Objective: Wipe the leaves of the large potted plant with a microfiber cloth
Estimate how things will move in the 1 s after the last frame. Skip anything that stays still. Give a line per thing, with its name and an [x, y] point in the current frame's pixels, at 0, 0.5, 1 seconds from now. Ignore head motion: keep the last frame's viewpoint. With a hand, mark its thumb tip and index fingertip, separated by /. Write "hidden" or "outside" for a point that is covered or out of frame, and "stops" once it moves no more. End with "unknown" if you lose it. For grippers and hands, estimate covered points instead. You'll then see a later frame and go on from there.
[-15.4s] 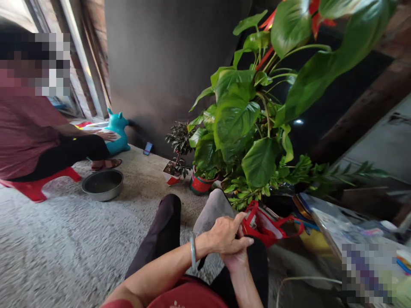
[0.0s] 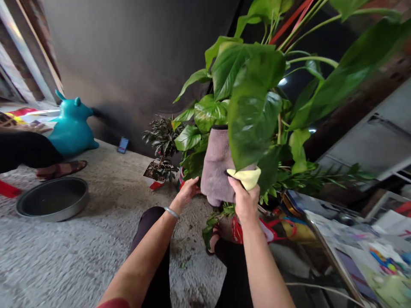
gray and yellow microfiber cloth: [223, 168] [265, 181] [253, 205]
right hand: [225, 178]/[225, 175] [266, 179]/[272, 172] [261, 204]/[268, 199]

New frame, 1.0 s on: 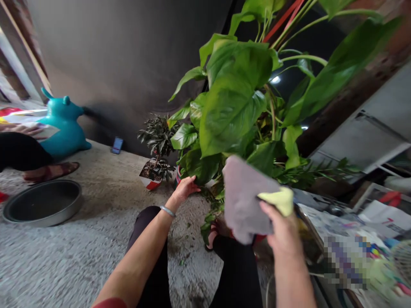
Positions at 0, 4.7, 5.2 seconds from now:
gray and yellow microfiber cloth: [250, 201] hidden [225, 207]

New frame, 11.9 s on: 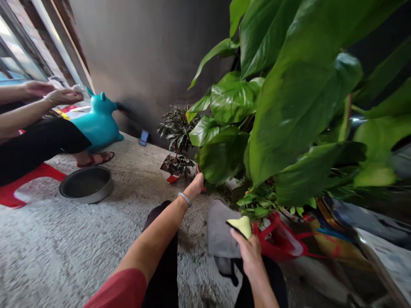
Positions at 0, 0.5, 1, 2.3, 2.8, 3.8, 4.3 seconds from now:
gray and yellow microfiber cloth: hidden [233, 253] [235, 253] outside [405, 236] [315, 290] [317, 281]

